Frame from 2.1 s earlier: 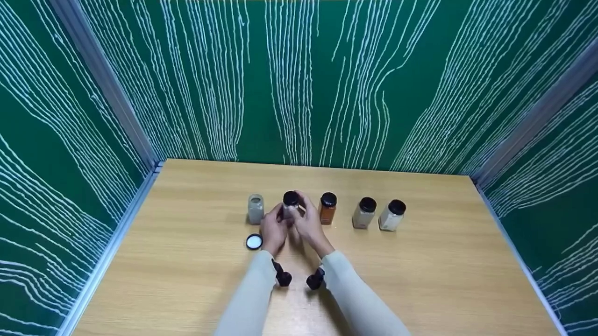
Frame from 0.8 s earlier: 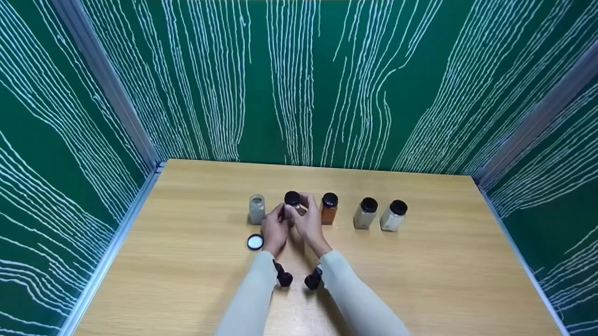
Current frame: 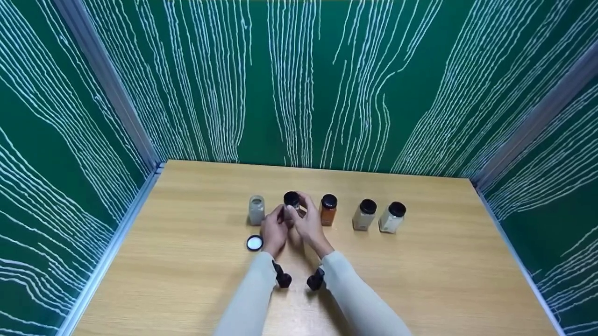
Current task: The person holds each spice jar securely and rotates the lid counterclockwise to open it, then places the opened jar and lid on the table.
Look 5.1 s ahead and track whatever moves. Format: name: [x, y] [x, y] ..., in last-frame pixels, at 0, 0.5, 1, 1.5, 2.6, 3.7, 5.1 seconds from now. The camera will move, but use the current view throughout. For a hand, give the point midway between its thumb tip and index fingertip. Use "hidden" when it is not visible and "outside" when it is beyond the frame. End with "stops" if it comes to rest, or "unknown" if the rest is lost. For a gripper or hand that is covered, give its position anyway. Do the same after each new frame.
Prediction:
black jar lid with white liner: [292, 199] [291, 197] [292, 193] [295, 193] [301, 200] [302, 225] [291, 249]
right hand: [304, 198] [305, 196] [305, 192] [307, 191] [312, 197] [312, 221] [301, 248]

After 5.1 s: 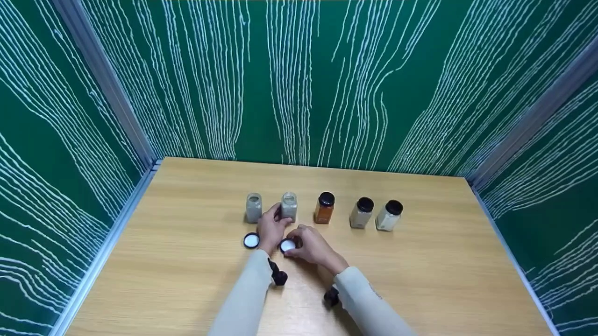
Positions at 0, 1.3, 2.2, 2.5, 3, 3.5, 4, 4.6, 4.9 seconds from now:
left hand: [299, 208] [298, 209] [297, 208] [297, 207] [297, 208] [295, 207] [301, 210] [313, 213] [318, 214]
right hand: [298, 245] [297, 246] [301, 241] [308, 232] [318, 226] [332, 221] [345, 217] [352, 216] [353, 216]

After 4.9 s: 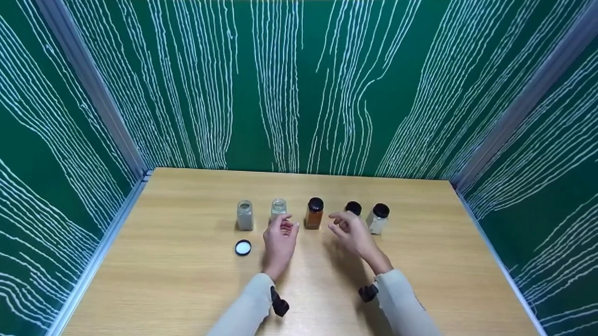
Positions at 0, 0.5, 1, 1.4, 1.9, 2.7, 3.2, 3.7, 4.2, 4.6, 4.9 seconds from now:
left hand: [307, 219] [315, 220] [321, 220] [322, 217] stops
right hand: [341, 220] [342, 216] [342, 210] [342, 211] [341, 210] [334, 205] [332, 203] [329, 204] stops

